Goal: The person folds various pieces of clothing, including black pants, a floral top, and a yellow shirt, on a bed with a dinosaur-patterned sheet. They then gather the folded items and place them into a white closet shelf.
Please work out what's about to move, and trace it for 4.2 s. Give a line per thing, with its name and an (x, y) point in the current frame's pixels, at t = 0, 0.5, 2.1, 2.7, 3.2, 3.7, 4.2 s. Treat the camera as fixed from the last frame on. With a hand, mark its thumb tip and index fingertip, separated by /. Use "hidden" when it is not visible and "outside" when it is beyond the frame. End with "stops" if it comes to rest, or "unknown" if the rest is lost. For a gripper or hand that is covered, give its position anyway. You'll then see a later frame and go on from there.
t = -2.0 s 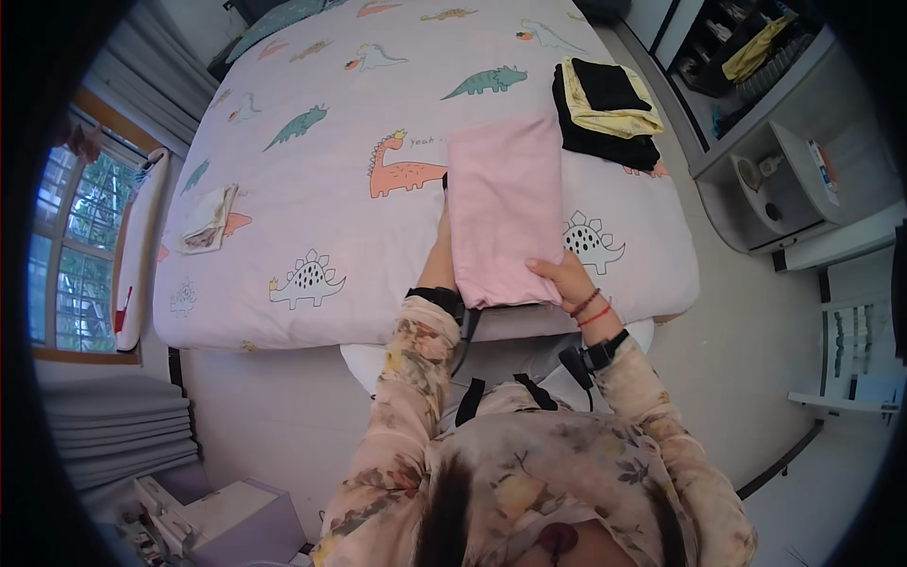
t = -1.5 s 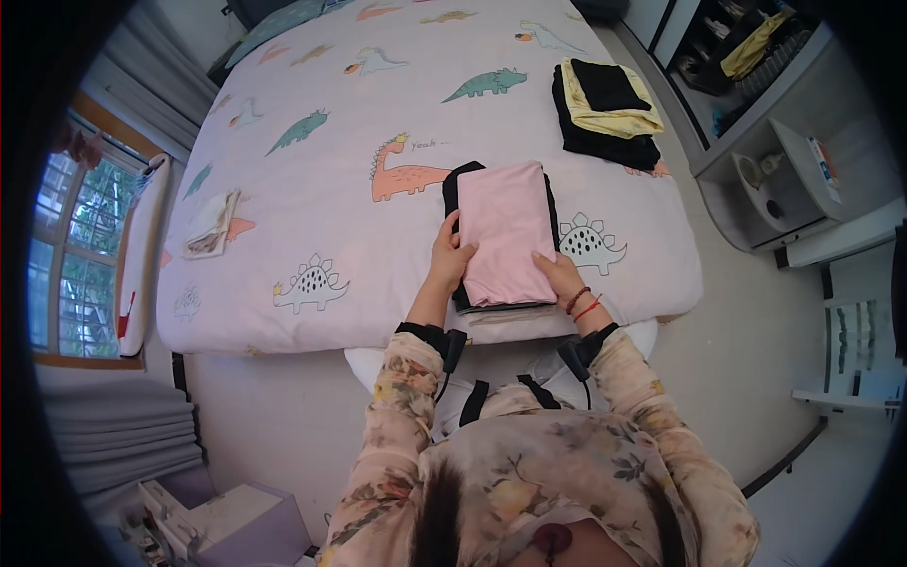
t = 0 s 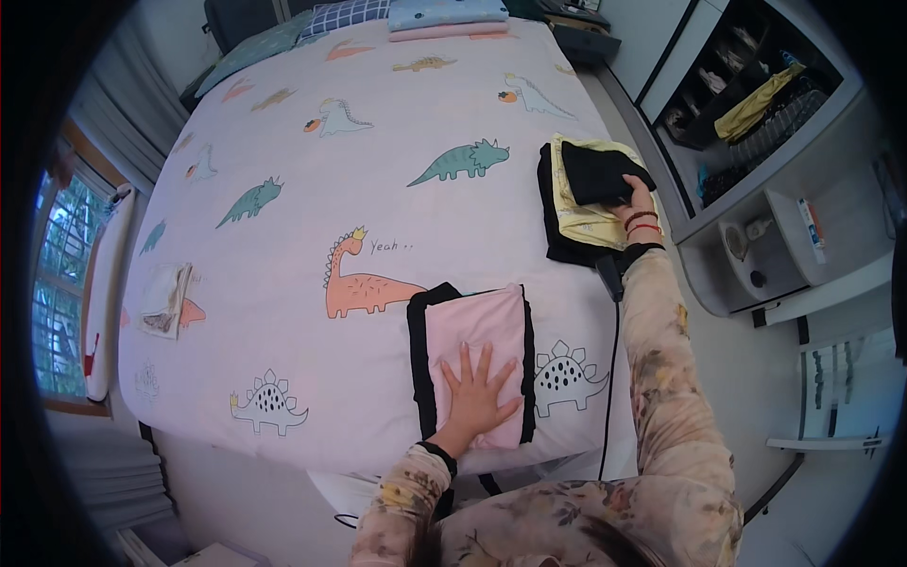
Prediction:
small folded black garment: (601, 173) (516, 364) (459, 383) (459, 383) (459, 383) (459, 383) hidden
yellow patterned garment: (588, 215) (588, 215) (588, 215) (608, 187) (594, 242) (580, 510) (507, 551)
left hand: (518, 400)/(513, 362) (442, 360)/(473, 351) (500, 378)/(494, 345) (502, 377)/(496, 345) (563, 379)/(529, 308) (578, 471)/(497, 462) (446, 461)/(482, 398)
right hand: (624, 174)/(621, 173) (502, 395)/(504, 369) (561, 229)/(571, 189) (578, 214)/(582, 207) (663, 190)/(639, 178) (652, 339)/(636, 329) (580, 470)/(585, 384)

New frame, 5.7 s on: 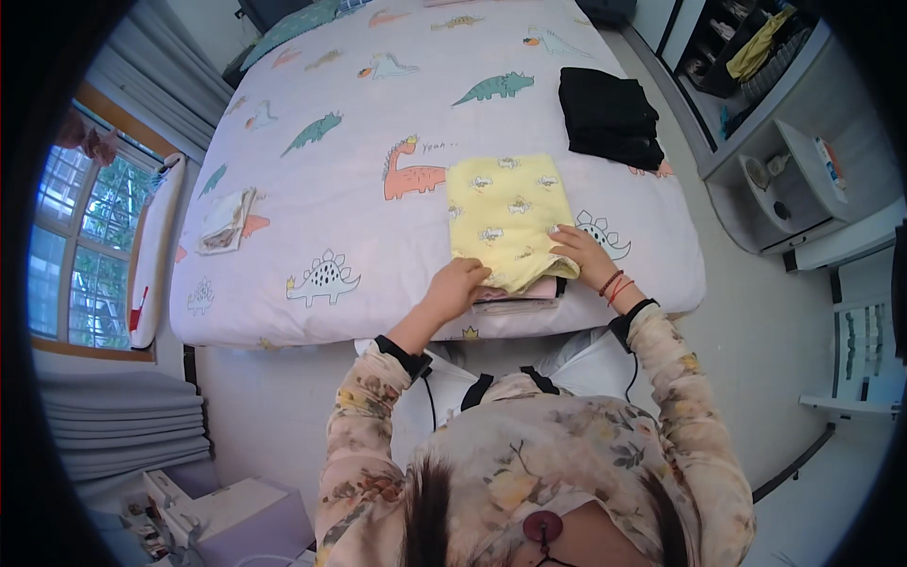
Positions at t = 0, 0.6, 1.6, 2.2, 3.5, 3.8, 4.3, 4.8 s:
folded pink garment: (524, 291) hidden (381, 265) hidden (290, 310) stops
stack of black, grey and beige clothes: (513, 305) (510, 304) (405, 282) (294, 330) (318, 270) stops
yellow patterned garment: (509, 220) (511, 228) (419, 206) (299, 266) (476, 259) (474, 257) (461, 238) (442, 242)
left hand: (477, 286)/(487, 270) (456, 241)/(463, 254) (388, 215)/(395, 205) (286, 289)/(275, 285) (439, 279)/(416, 271) (433, 286)/(431, 295) (402, 240)/(402, 247) (399, 273)/(389, 256)
right hand: (565, 257)/(554, 250) (580, 228)/(568, 225) (463, 208)/(455, 210) (331, 280)/(352, 275) (548, 231)/(539, 239) (507, 207)/(510, 200) (525, 246)/(528, 241) (499, 237)/(499, 237)

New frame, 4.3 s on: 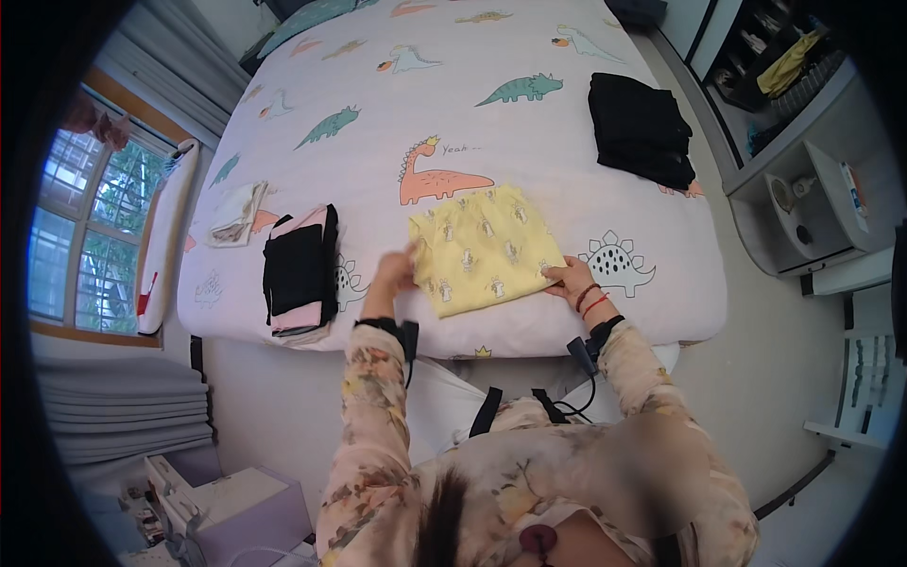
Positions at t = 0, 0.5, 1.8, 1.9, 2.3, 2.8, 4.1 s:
yellow patterned garment: (482, 249) (462, 252) (402, 250) stops
folded black pants: (639, 123) (639, 123) (639, 123) (639, 123) (645, 113) (546, 265) (587, 264)
left hand: (421, 247)/(420, 253) (415, 281)/(406, 262) (378, 340)/(361, 329) (390, 340)/(374, 328) (441, 315)/(430, 299) (511, 291)/(511, 284) (583, 296)/(583, 264)
right hand: (548, 263)/(551, 257) (522, 251)/(522, 250) (621, 159)/(639, 132) (624, 151)/(637, 132) (654, 123)/(661, 125) (526, 330)/(532, 319) (625, 149)/(641, 132)

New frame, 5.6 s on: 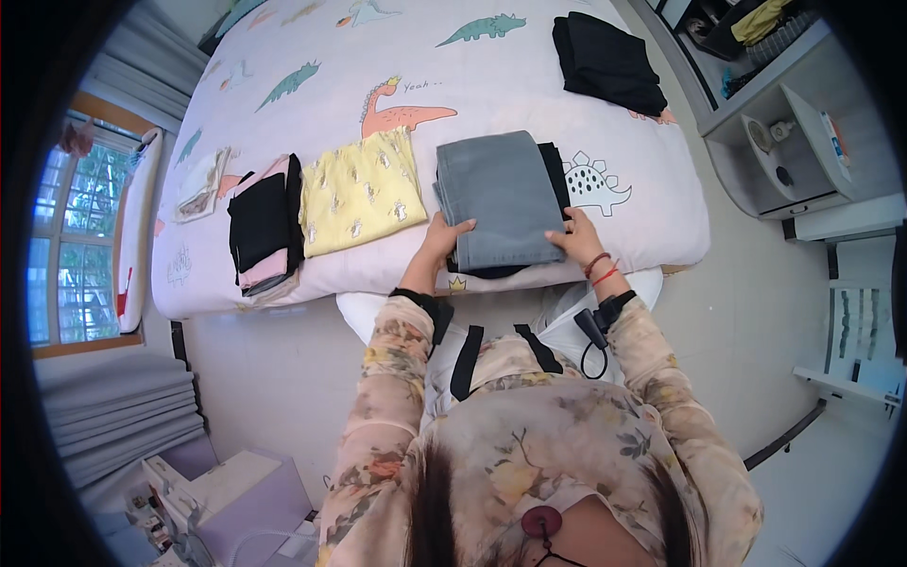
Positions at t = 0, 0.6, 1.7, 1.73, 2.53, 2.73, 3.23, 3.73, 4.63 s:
folded grey jeans: (499, 200) (506, 197) (498, 152) (498, 152) (498, 152) (498, 152) (498, 152) hidden hidden
folded charcoal black pants: (607, 60) (607, 60) (599, 48) (601, 48) (534, 189) (493, 218) (506, 146) (501, 203) (514, 211)
left hand: (472, 216)/(459, 207) (497, 198)/(478, 168) (536, 222)/(528, 188) (536, 222)/(528, 188) (457, 160)/(479, 158) (455, 206)/(456, 198) (438, 149)/(442, 127) (452, 193)/(449, 179) (517, 199)/(508, 164)
right hand: (548, 231)/(564, 204) (542, 240)/(546, 208) (601, 63)/(612, 62) (609, 60)/(619, 62) (636, 182)/(607, 166) (598, 221)/(576, 212) (580, 171)/(581, 108) (557, 208)/(556, 169) (596, 87)/(611, 74)

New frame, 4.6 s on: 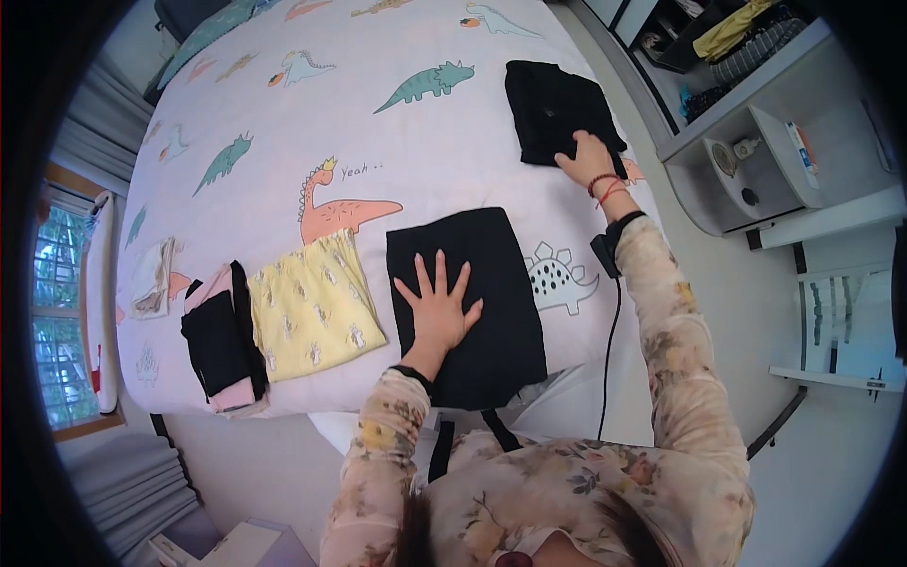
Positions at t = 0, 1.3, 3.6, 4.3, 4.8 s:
black trousers: (561, 113) (528, 116) (420, 348) (477, 328) (454, 255)
left hand: (479, 303)/(467, 265) (490, 254)/(446, 230) (292, 336)/(304, 322) (406, 327)/(389, 316) (349, 280)/(356, 274)
right hand: (560, 156)/(577, 137) (635, 20)/outside (534, 353)/(520, 332) (533, 331)/(520, 313) (543, 279)/(514, 255)

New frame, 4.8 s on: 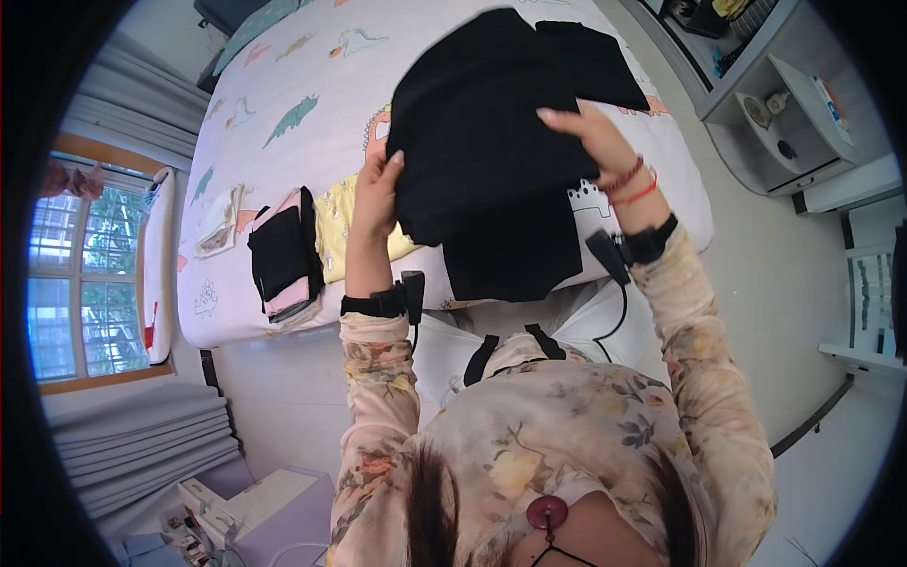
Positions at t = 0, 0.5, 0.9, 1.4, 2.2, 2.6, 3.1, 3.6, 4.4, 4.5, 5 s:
yellow patterned garment: (340, 227) (340, 227) (340, 227) (340, 227) (340, 227) (340, 227) (340, 227) (366, 219) (341, 206) (329, 211) (487, 177)
black trousers: (485, 128) (513, 214) (504, 212) (504, 212) (504, 212) (504, 212) hidden hidden hidden hidden hidden
folded black pants: (598, 65) (598, 65) (598, 65) (598, 65) (574, 56) (509, 65) (499, 211) stops
left hand: (403, 158)/(409, 159) (497, 194)/(479, 159) (519, 224)/(506, 184) (522, 240)/(512, 199) (572, 154)/(507, 84) (411, 98)/(419, 76) (448, 236)/(431, 218) (403, 249)/(390, 247) (316, 210)/(316, 197) (295, 194)/(299, 173) (437, 203)/(478, 189)
right hand: (545, 120)/(526, 114) (556, 216)/(554, 205) (569, 186)/(578, 178) (555, 89)/(552, 82) outside (604, 48)/(598, 24) (566, 247)/(567, 222) (511, 239)/(510, 205) (511, 218)/(515, 187) (510, 196)/(494, 174) (605, 144)/(537, 139)

